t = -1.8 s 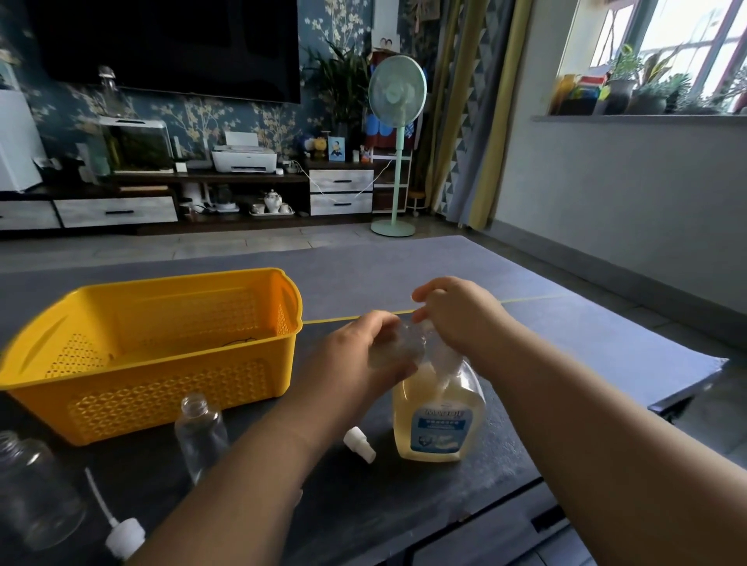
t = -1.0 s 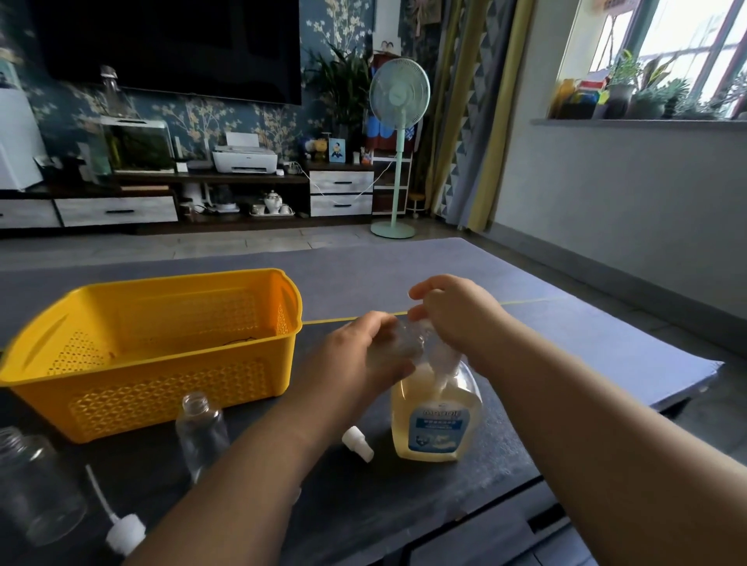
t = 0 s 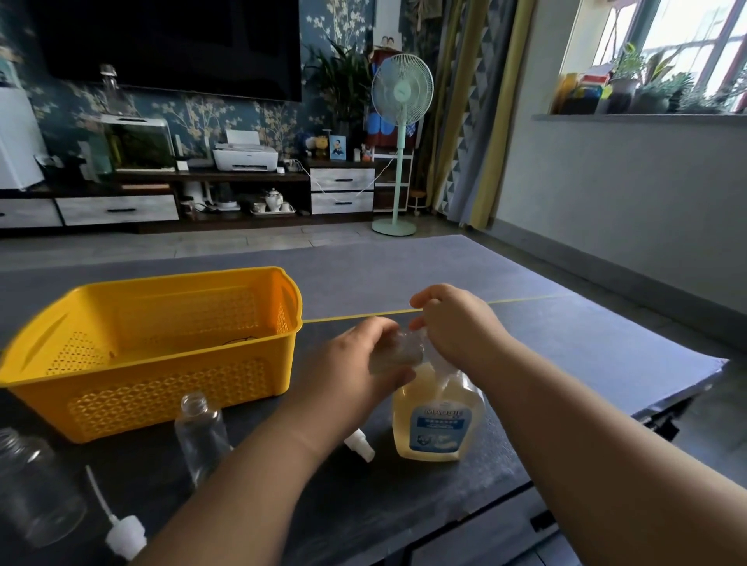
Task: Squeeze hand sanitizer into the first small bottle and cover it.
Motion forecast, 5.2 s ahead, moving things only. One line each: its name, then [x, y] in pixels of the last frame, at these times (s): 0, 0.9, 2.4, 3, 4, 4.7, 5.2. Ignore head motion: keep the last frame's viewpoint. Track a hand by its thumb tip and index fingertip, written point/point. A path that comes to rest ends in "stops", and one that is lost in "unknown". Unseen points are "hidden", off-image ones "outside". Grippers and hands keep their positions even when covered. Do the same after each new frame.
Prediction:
right hand: [441, 319]/[420, 314] [439, 318]/[418, 315] [440, 323]/[425, 318] [424, 284]/[418, 300] [444, 311]/[442, 320] [442, 313]/[429, 320] [436, 283]/[428, 298]

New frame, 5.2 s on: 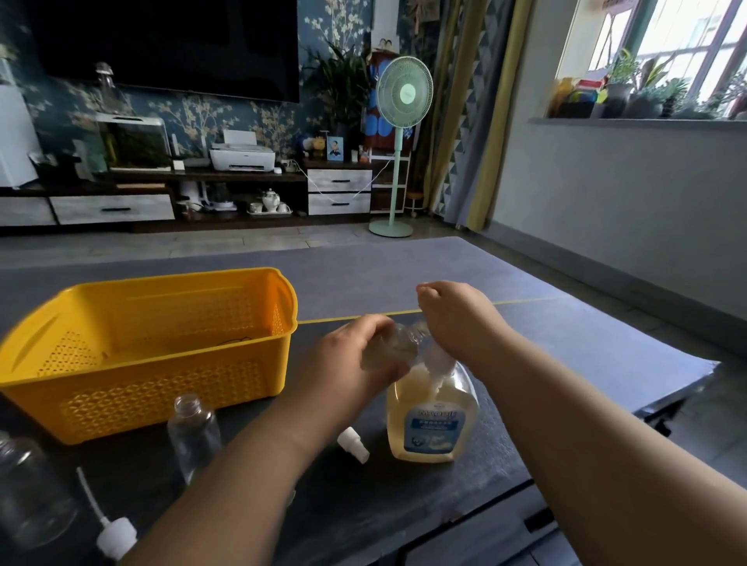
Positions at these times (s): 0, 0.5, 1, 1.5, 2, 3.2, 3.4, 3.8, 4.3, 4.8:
small clear plastic bottle: [390, 349] [388, 360] [296, 384] [283, 413] [283, 424] [289, 419] [287, 419] [288, 416] [287, 411] [285, 409]
white spray cap with tube: [354, 445] [354, 445] [354, 445] [326, 407] [314, 365] [302, 369] [304, 372] [300, 368] [298, 363] [290, 366]
left hand: [409, 359]/[400, 319] [405, 373]/[395, 335] [320, 375]/[299, 361] [298, 411]/[282, 388] [305, 417]/[289, 403] [309, 414]/[294, 392] [307, 414]/[294, 393] [311, 408]/[296, 392] [309, 395]/[292, 393] [303, 397]/[284, 389]
right hand: [431, 285]/[423, 299] [427, 269]/[427, 307] [350, 321]/[337, 321] [332, 440]/[327, 427] [302, 352]/[305, 374] [289, 346]/[302, 356] [292, 361]/[298, 371] [292, 367]/[300, 378] [277, 366]/[299, 373] [278, 362]/[282, 371]

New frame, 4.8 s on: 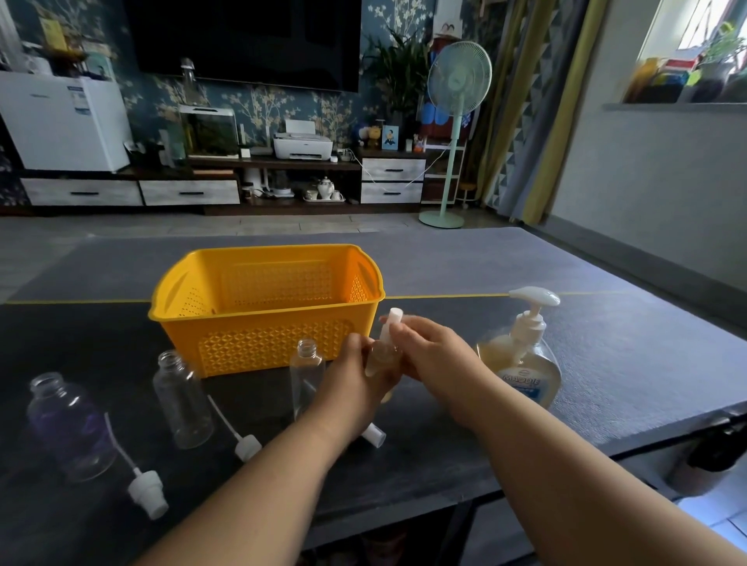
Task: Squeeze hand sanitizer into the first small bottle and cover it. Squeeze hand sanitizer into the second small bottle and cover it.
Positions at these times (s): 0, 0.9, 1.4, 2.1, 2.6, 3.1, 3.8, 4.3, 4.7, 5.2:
small clear plastic bottle: [381, 363] [378, 362] [379, 366] [382, 366] [382, 357] [351, 368] [356, 356] [359, 347] stops
white spray cap with tube: [392, 323] [388, 324] [391, 327] [394, 327] [396, 312] [354, 329] [357, 328] stops
small clear plastic bottle: [307, 377] [307, 377] [307, 377] [307, 377] [307, 381] [307, 385] [436, 329] [484, 312] [484, 303] [483, 313]
left hand: [397, 354]/[378, 347] [387, 343]/[379, 349] [397, 351]/[377, 350] [405, 354]/[382, 352] [378, 329]/[362, 272] [335, 386]/[293, 330] [453, 336]/[435, 289] [485, 329]/[466, 297] [485, 314]/[470, 275] [488, 323]/[476, 287]
right hand: [380, 320]/[378, 331] [381, 328]/[374, 324] [373, 336]/[385, 334] [383, 334]/[388, 344] [385, 315]/[384, 314] [351, 326]/[355, 324] [486, 223]/[470, 215] [521, 265]/[506, 273] [509, 256]/[499, 267] [510, 291]/[496, 282]

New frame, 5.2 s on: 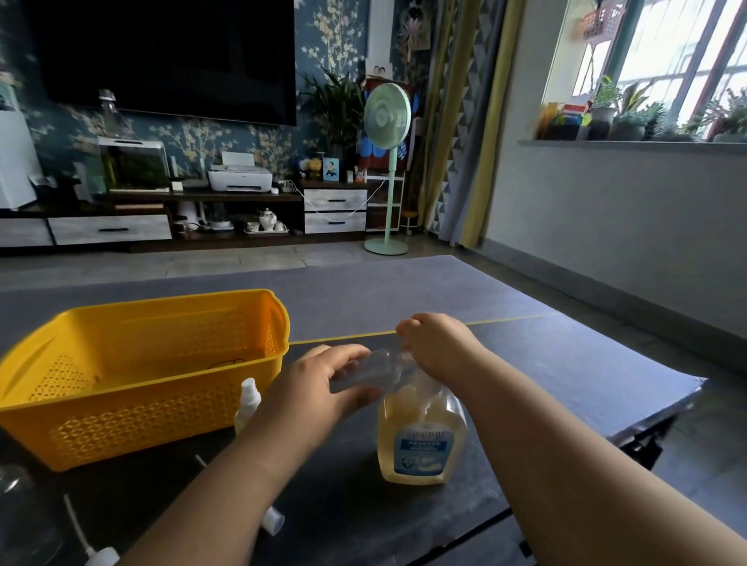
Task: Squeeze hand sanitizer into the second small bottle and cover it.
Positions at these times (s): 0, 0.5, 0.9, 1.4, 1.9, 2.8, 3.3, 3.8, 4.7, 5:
left hand: [382, 379]/[374, 339] [383, 369]/[372, 321] [382, 379]/[373, 335] [380, 379]/[371, 337] [380, 374]/[371, 328] stops
right hand: [417, 335]/[406, 324] [414, 329]/[408, 318] [410, 320]/[409, 336] [415, 338]/[409, 324] [407, 307]/[406, 326] [406, 319]/[402, 339] [409, 317]/[406, 334] [408, 309]/[407, 328] [409, 321]/[404, 339] [411, 320]/[406, 339]

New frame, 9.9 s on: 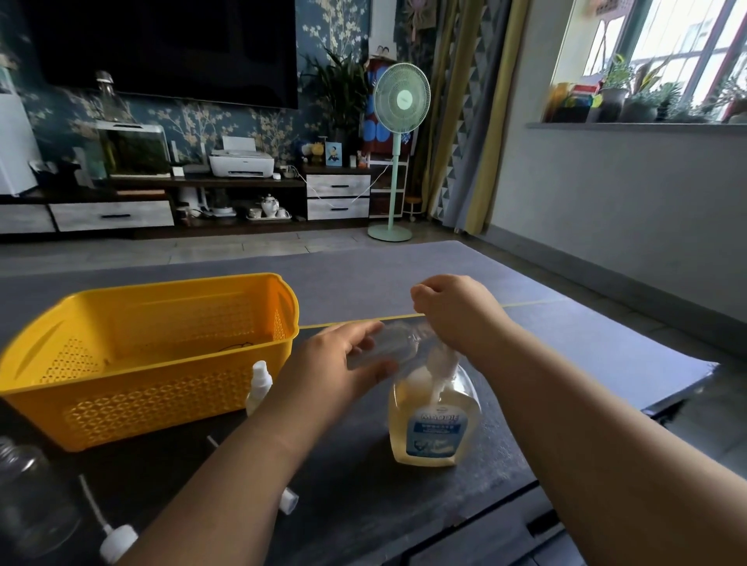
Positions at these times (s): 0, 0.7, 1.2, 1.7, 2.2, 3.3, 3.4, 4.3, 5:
right hand: [424, 288]/[422, 309] [424, 289]/[426, 311] [423, 304]/[424, 330] [423, 303]/[421, 326] [422, 298]/[421, 320] [422, 300]/[423, 323] [425, 292]/[431, 311] [422, 290]/[424, 312] [421, 278]/[420, 272]

